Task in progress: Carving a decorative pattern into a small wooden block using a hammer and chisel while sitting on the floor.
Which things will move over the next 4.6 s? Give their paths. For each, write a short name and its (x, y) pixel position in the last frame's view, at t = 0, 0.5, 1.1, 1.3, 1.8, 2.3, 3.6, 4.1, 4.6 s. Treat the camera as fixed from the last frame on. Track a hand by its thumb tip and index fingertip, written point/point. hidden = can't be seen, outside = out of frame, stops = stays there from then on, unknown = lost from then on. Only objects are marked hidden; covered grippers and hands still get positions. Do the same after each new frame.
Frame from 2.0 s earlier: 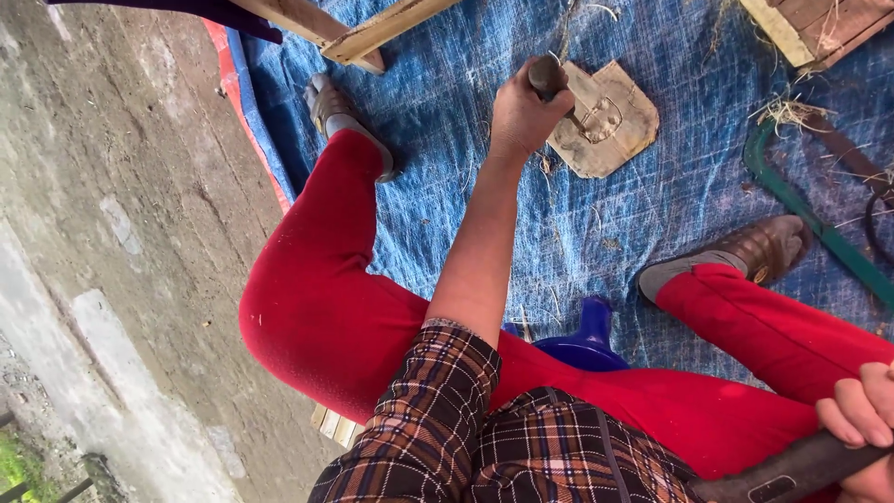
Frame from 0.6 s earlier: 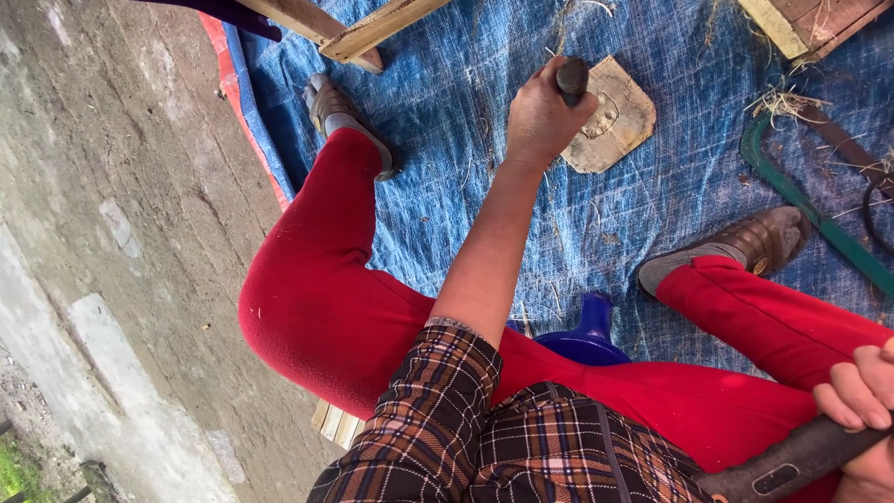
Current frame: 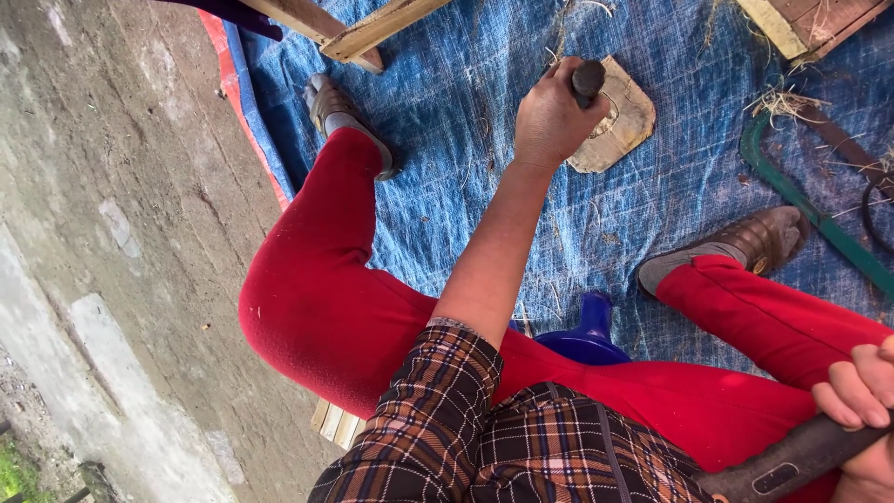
chisel with dark handle: (587, 92) (585, 94) (582, 90) (583, 89) (590, 91) (599, 93) (601, 97) (607, 97) (591, 101)
claw hammer: (838, 440) (837, 442) (836, 441) (836, 442) (849, 373) (770, 194) (675, 174) (684, 172) (641, 176)
left hand: (598, 97)/(589, 71) (598, 98)/(589, 71) (596, 95)/(582, 63) (598, 90)/(579, 61) (609, 96)/(590, 75) (613, 105)/(601, 89) (616, 107)/(602, 96) (624, 113)/(603, 99) (624, 116)/(596, 111)
right hand: outside/(888, 339) outside/(891, 342) outside/(893, 344) outside/(893, 344) (886, 305)/(849, 317) (745, 223)/(697, 191) (666, 186)/(640, 200) (661, 195)/(648, 173) (644, 179)/(621, 202)

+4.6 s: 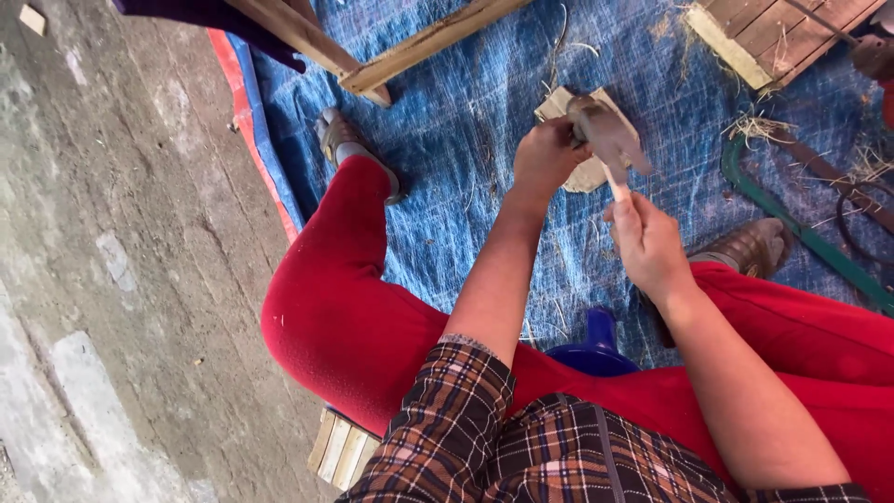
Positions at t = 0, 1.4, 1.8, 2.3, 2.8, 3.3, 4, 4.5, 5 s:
chisel with dark handle: (574, 133) (545, 127) (550, 124) (554, 122) (569, 121) (576, 124) (554, 133) stops
claw hammer: (623, 198) (631, 230) (630, 231) (631, 230) (662, 173) (655, 186) (692, 171) (680, 173) (613, 283)
small carved wooden block: (588, 145) (588, 145) (588, 145) (588, 145) (588, 145) (588, 145) (587, 180) stops
left hand: (604, 146)/(579, 142) (548, 140)/(556, 116) (554, 136)/(555, 101) (565, 130)/(556, 103) (577, 136)/(574, 107) (591, 135)/(580, 114) (575, 140)/(555, 140) (568, 148)/(553, 142) (572, 146)/(550, 144)
right hand: (626, 201)/(606, 223) (620, 212)/(615, 235) (619, 212)/(615, 232) (619, 211)/(615, 232) (656, 181)/(632, 167) (640, 202)/(625, 192) (686, 175)/(659, 183) (671, 169)/(646, 186) (614, 245)/(595, 259)

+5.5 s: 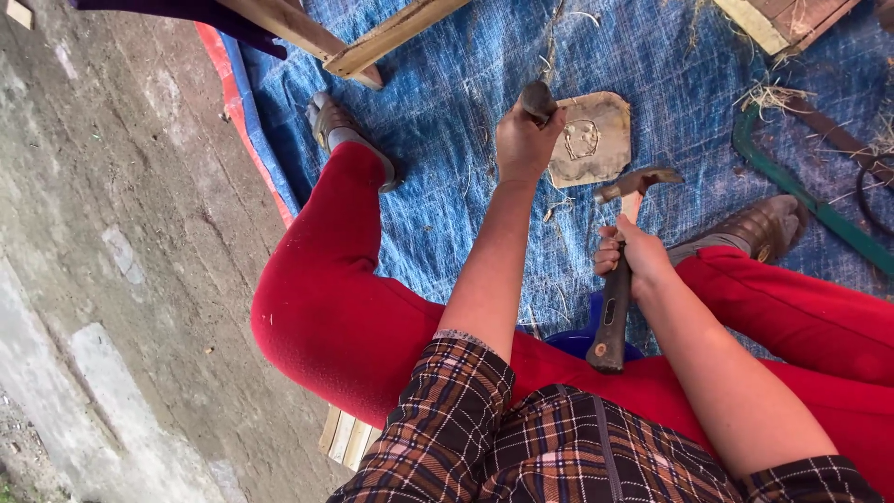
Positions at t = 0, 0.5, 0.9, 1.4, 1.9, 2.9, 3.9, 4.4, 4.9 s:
chisel with dark handle: (542, 112) (538, 113) (547, 118) (551, 119) (557, 116) (565, 114) (532, 115) stops
claw hammer: (623, 251) (619, 251) (620, 250) (707, 173) (618, 180) (645, 198) (645, 209) (648, 219) (647, 212)
left hand: (569, 114)/(544, 113) (570, 115)/(542, 119) (577, 119)/(546, 115) (571, 125)/(558, 109) (579, 124)/(556, 102) (584, 117)/(558, 93) (548, 119)/(534, 118) (546, 117)/(534, 111) (560, 123)/(540, 125)
right hand: (623, 214)/(606, 231) (615, 213)/(604, 231) (611, 215)/(604, 229) (674, 204)/(662, 183) (600, 223)/(605, 226) (621, 222)/(614, 213) (639, 184)/(625, 211) (644, 188)/(631, 214) (638, 183)/(630, 207)

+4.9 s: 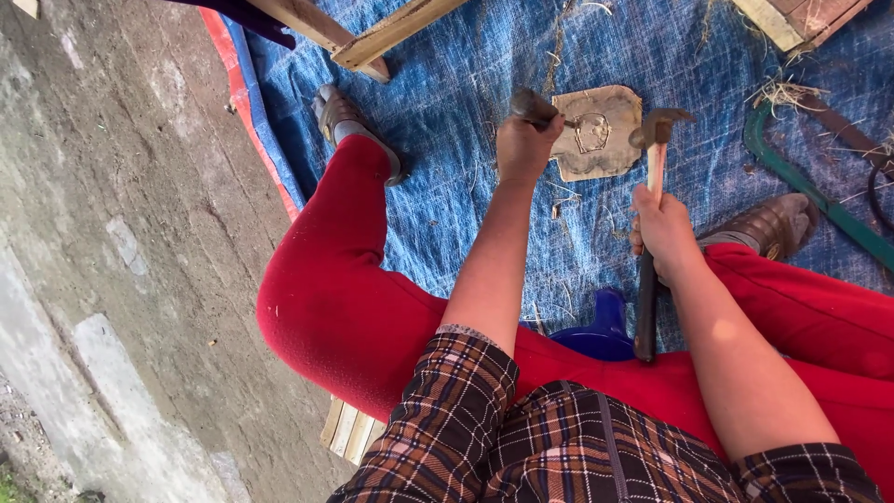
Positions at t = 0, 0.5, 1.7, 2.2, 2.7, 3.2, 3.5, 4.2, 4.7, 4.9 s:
claw hammer: (652, 212) (623, 180) (653, 215) (654, 204) (601, 178) (605, 176) (622, 190) (597, 180) (719, 153) (707, 156)
left hand: (567, 121)/(546, 122) (579, 125)/(563, 111) (558, 110)/(543, 113) (568, 116)/(545, 120) (563, 126)/(552, 119) (564, 125)/(544, 102) (571, 119)/(553, 104) (555, 122)/(547, 126) (549, 112)/(538, 109) (535, 112)/(530, 108)
right hand: (645, 183)/(636, 208) (621, 200)/(614, 199) (651, 181)/(636, 210) (649, 174)/(635, 204) (600, 191)/(604, 197) (598, 191)/(608, 183) (603, 204)/(610, 206) (603, 198)/(600, 204) (708, 166)/(682, 176) (693, 170)/(673, 178)

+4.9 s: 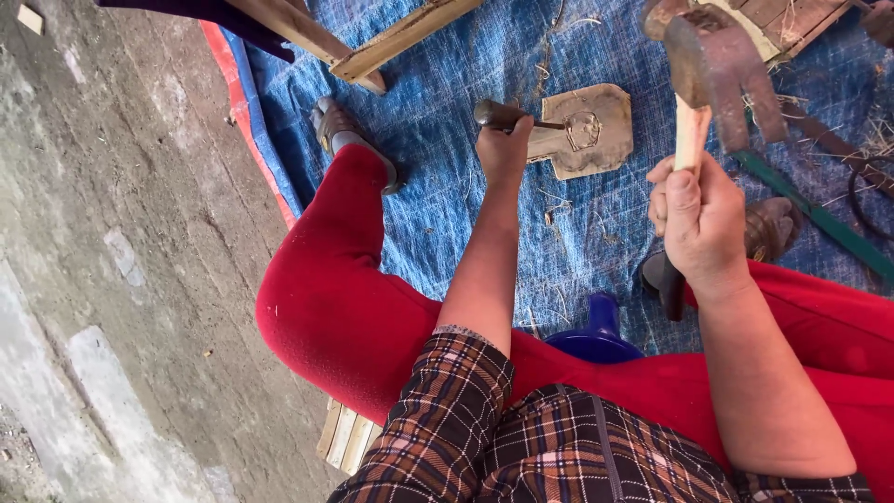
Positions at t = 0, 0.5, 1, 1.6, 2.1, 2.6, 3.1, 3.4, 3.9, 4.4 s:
chisel with dark handle: (517, 120) (503, 130) (494, 133) (511, 132) (530, 139) hidden hidden hidden (544, 130) (516, 117)
claw hammer: (689, 156) (636, 205) (637, 223) (637, 224) (656, 170) (583, 202) (584, 213) (574, 211) (838, 291) (781, 267)
left hand: (526, 120)/(521, 117) (500, 124)/(491, 123) (488, 123)/(479, 132) (523, 121)/(511, 127) (552, 129)/(535, 138) (579, 124)/(537, 130) (570, 121)/(563, 128) (579, 130)/(547, 130) (565, 130)/(538, 123) (505, 111)/(502, 114)
right hand: (675, 170)/(657, 179) (630, 179)/(615, 209) (631, 192)/(617, 222) (632, 193)/(619, 222) (647, 156)/(627, 184) (586, 209)/(590, 217) (581, 236)/(596, 226) (568, 229)/(583, 226) (788, 291)/(759, 302) (736, 279)/(721, 280)

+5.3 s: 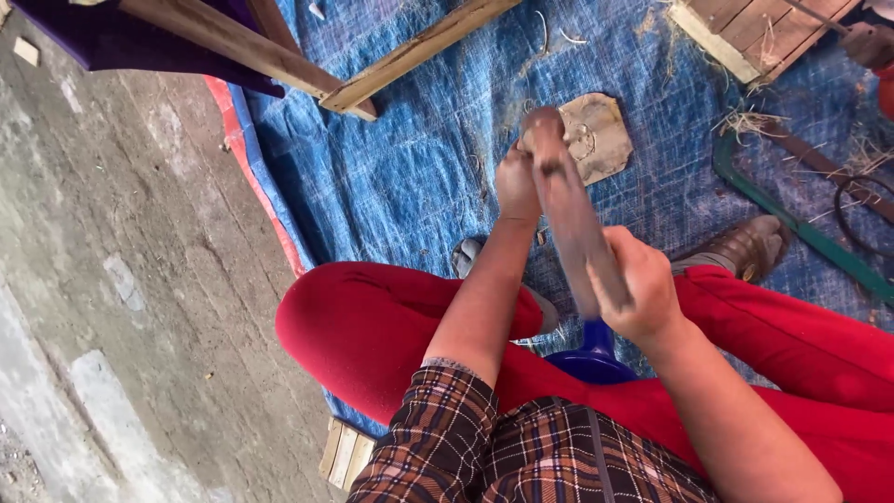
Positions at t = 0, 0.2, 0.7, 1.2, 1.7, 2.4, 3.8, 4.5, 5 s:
chisel with dark handle: hidden hidden (531, 149) (530, 143) (530, 148) (549, 150) (545, 156) (509, 154) (540, 166)
claw hammer: (587, 245) (586, 222) (645, 247) (643, 251) (641, 253) (640, 250) (545, 282) (549, 285) (543, 319)
left hand: (545, 156)/(525, 138) (555, 155)/(529, 129) (549, 145)/(520, 140) (551, 141)/(524, 142) (553, 145)/(525, 147) (573, 153)/(539, 149) (553, 152)/(536, 151) (505, 144)/(499, 152) (557, 167)/(538, 159)
right hand: (586, 257)/(590, 250) (580, 232)/(588, 235) (642, 213)/(623, 239) (639, 219)/(624, 243) (637, 220)/(623, 245) (635, 219)/(622, 246) (545, 297)/(558, 272) (547, 303)/(545, 286) (546, 346)/(537, 311)

